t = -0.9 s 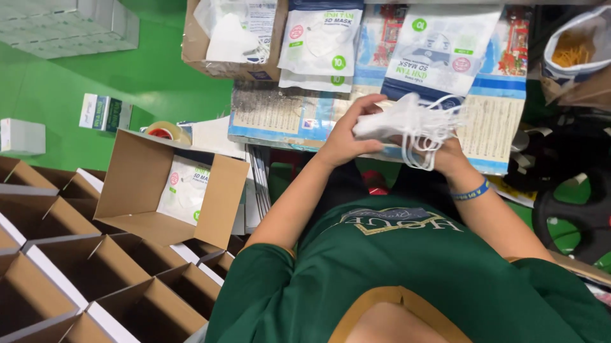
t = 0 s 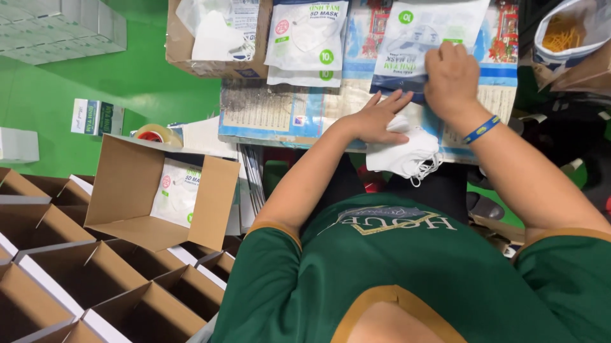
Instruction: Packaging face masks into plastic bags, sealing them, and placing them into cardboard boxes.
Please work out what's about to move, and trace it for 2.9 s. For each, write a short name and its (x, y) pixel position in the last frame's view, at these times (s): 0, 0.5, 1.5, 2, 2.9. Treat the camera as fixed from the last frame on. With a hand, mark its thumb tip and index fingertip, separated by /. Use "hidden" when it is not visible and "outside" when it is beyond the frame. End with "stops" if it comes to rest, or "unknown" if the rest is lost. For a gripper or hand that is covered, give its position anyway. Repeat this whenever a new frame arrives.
stack of white face masks: (403, 151) (389, 127) (377, 128) hidden hidden
white plastic mask bag with navy top: (422, 46) (424, 46) (424, 108) (397, 168) (423, 195)
left hand: (405, 144)/(410, 99) (377, 123)/(390, 102) (386, 128)/(397, 116) (417, 164)/(424, 162) (419, 182)/(415, 170)
right hand: (423, 82)/(424, 73) (415, 92)/(404, 83) (389, 140)/(384, 112) (387, 193)/(380, 167) (454, 158)/(452, 155)

